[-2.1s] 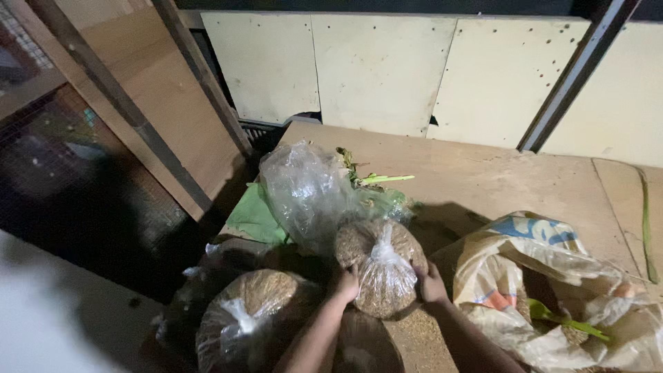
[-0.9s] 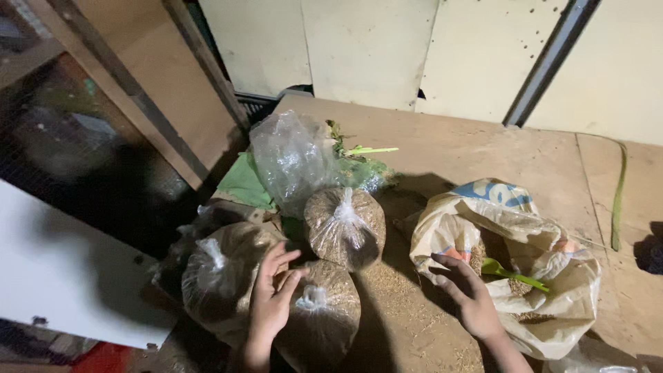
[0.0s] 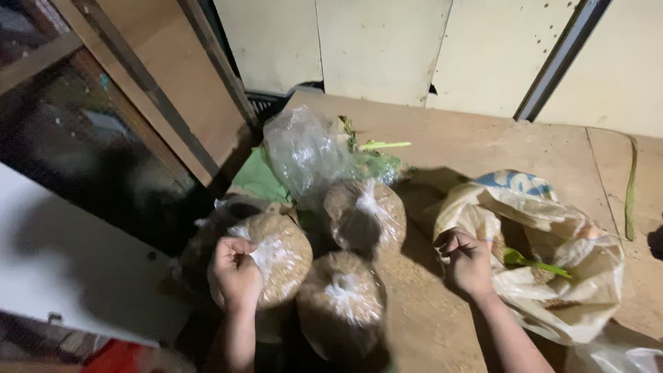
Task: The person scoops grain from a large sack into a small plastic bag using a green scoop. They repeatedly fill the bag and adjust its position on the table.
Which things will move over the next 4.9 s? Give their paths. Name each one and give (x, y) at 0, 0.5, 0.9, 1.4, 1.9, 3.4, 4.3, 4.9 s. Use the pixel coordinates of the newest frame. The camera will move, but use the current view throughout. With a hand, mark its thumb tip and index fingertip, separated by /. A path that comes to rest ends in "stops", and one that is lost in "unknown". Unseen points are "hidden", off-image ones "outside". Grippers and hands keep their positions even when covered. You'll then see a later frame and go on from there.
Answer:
small clear plastic bag: (307, 154) (307, 154) (307, 154) (307, 143) (273, 139) (544, 367) outside outside
left hand: (245, 257)/(247, 251) (256, 183)/(252, 175) (277, 195)/(270, 184) (260, 206)/(259, 202) (263, 142)/(269, 148) outside/(541, 307) outside/(487, 362) (479, 336)/(491, 335)
right hand: (454, 255)/(450, 255) (367, 174)/(365, 173) (296, 181)/(308, 171) (305, 189)/(313, 183) (310, 182)/(305, 170) (515, 370)/(505, 369) outside outside

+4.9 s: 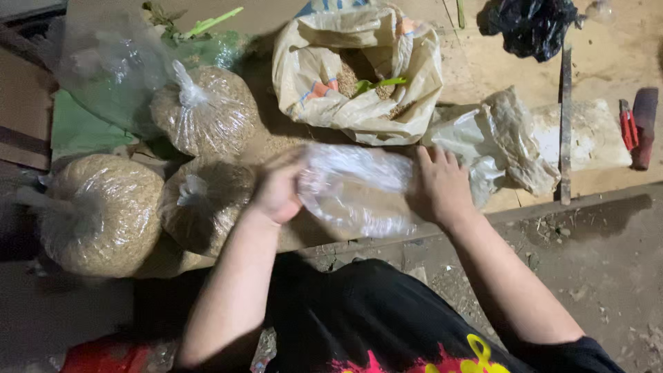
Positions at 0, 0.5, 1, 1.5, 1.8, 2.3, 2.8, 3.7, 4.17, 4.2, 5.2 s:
small clear plastic bag: (357, 191) (359, 219) (356, 228) (367, 211) (357, 237) (347, 205) (318, 197) (345, 199) (350, 187) (350, 186) (348, 153)
green plastic scoop: (376, 85) (376, 85) (376, 85) (376, 85) (376, 85) (376, 85) (376, 85) (376, 85) (376, 85) (376, 85) (361, 110)
left hand: (301, 162)/(312, 155) (283, 190)/(309, 196) (329, 187)/(335, 181) (320, 216)/(304, 215) (337, 216)/(338, 221) (297, 183)/(302, 180) (313, 168)/(318, 172) (309, 182)/(312, 194) (313, 176)/(318, 190) (313, 175)/(318, 188) (341, 174)/(334, 179)
right hand: (405, 194)/(410, 172) (427, 191)/(407, 182) (395, 220)/(397, 191) (415, 211)/(403, 203) (387, 215)/(385, 221) (400, 191)/(386, 184) (349, 200)/(363, 166) (351, 134)/(357, 98) (351, 139)/(342, 133) (352, 139)/(341, 132) (372, 128)/(374, 125)

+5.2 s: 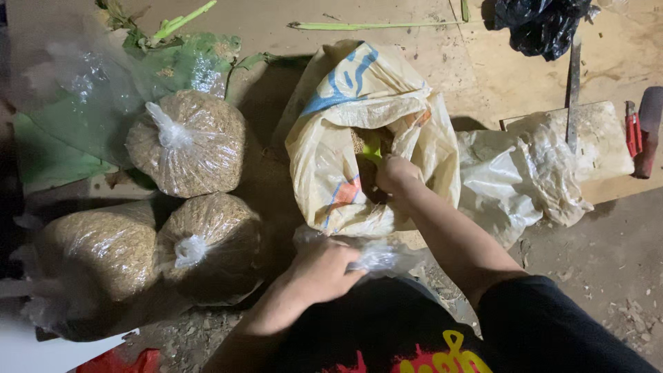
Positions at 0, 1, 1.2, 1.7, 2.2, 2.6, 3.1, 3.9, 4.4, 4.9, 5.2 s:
small clear plastic bag: (375, 257) (390, 256) (394, 260) (397, 247) (397, 236) (390, 239) (384, 239) (386, 247) (378, 245) (377, 235) (375, 228)
green plastic scoop: (373, 155) (370, 165) (366, 170) (375, 157) (406, 194) (400, 208) (399, 165) (367, 166) (371, 162) (389, 203) (383, 215)
left hand: (363, 269)/(354, 270) (351, 244)/(350, 231) (360, 251)/(369, 235) (360, 216)/(355, 220) (352, 204)/(344, 209) (352, 205)/(345, 213) (349, 214)/(345, 221) (339, 228)/(344, 214) (343, 215)/(340, 210) (336, 197)/(334, 209) (336, 197)/(336, 197)
right hand: (384, 173)/(384, 163) (378, 186)/(378, 180) (367, 178)/(373, 177) (393, 160)/(402, 160) (435, 188)/(428, 186) (433, 214)/(429, 204) (429, 172)/(432, 171) (371, 167)/(375, 165) (396, 166)/(395, 165) (414, 199)/(413, 198) (417, 215)/(415, 207)

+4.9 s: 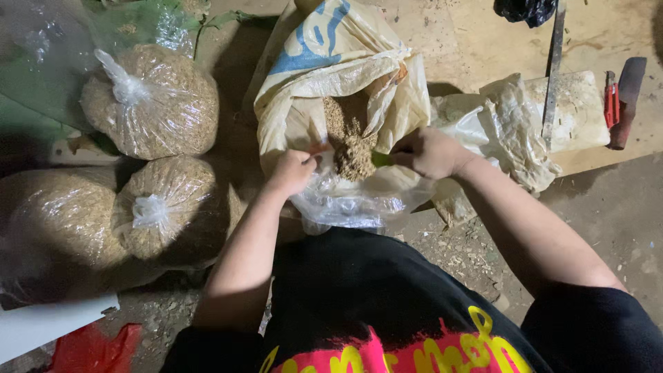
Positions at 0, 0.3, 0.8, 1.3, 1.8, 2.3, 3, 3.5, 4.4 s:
small clear plastic bag: (357, 199) (355, 192) (347, 207) (349, 199) (367, 197) (357, 181) (363, 208) stops
large beige grain sack: (342, 91) (342, 91) (342, 91) (339, 84) (356, 84) (362, 104) (362, 104) (362, 104) (358, 88)
green plastic scoop: (363, 160) (356, 171) (390, 133) (360, 115) (412, 94) (401, 136) (393, 126) (392, 173) (391, 115)
left hand: (315, 162)/(314, 174) (315, 161)/(316, 162) (313, 174)/(312, 169) (320, 164)/(317, 156) (329, 165)/(327, 162) (313, 157)/(308, 160) (339, 201)/(324, 172) (325, 209)/(309, 194) (315, 176)/(300, 171)
right hand: (390, 157)/(389, 158) (393, 174)/(391, 167) (390, 162)/(421, 139) (366, 147)/(377, 131) (427, 121)/(436, 102) (415, 165)/(420, 154) (404, 153)/(417, 146) (415, 193)/(408, 175) (419, 135)/(416, 133)

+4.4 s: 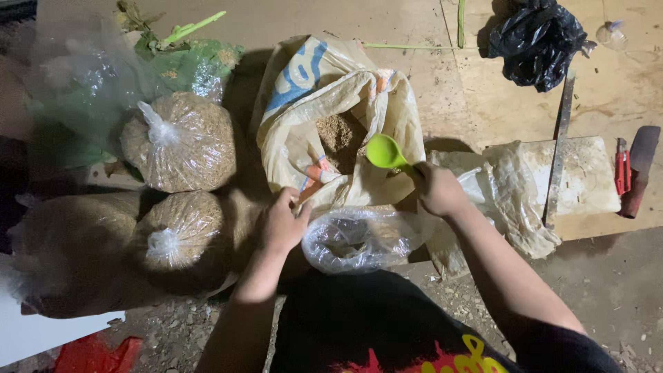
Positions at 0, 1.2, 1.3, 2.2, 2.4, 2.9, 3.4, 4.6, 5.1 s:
large beige grain sack: (340, 126) (328, 116) (331, 119) (333, 128) (333, 128) (333, 128) (333, 128) (328, 121) (331, 123)
green plastic scoop: (387, 153) (333, 150) (336, 150) (368, 172) (369, 203) (370, 227) (348, 141) (333, 150) (350, 148)
left hand: (311, 204)/(298, 198) (333, 172)/(314, 130) (332, 168)/(315, 131) (350, 252)/(353, 222) (354, 262)/(348, 209) (353, 254)/(341, 207) (325, 173)/(322, 153) (321, 178)/(301, 135) (326, 186)/(309, 152)
right hand: (412, 174)/(411, 172) (343, 154)/(343, 148) (344, 153)/(343, 147) (400, 180)/(391, 174) (399, 211)/(390, 201) (421, 232)/(413, 228) (370, 152)/(376, 154) (350, 156)/(340, 148) (378, 150)/(372, 147)

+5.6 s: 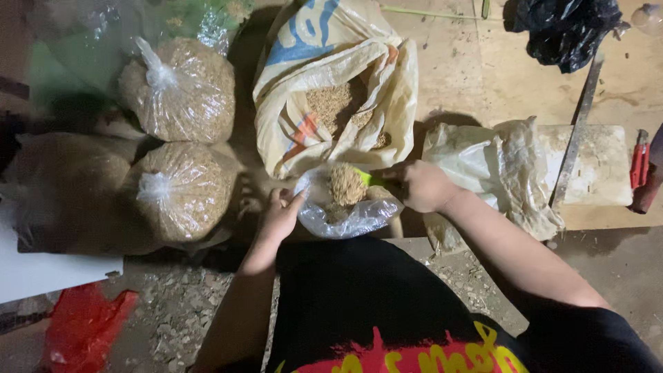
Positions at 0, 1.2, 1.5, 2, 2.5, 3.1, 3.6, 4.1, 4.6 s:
green plastic scoop: (351, 182) (339, 126) (333, 119) (339, 105) (344, 180) (368, 113) (352, 118) (339, 122) (354, 123)
left hand: (303, 192)/(283, 187) (294, 157)/(263, 132) (288, 163)/(260, 133) (294, 175)/(291, 159) (294, 179)/(279, 159) (302, 177)/(288, 157) (281, 201)/(263, 181) (282, 186)/(268, 165) (308, 177)/(307, 165)
right hand: (390, 185)/(375, 178) (344, 136)/(347, 129) (339, 126)/(343, 119) (366, 118)/(360, 113) (373, 189)/(366, 173) (391, 126)/(397, 133) (345, 103)/(347, 104) (345, 126)/(343, 118) (383, 131)/(373, 127)

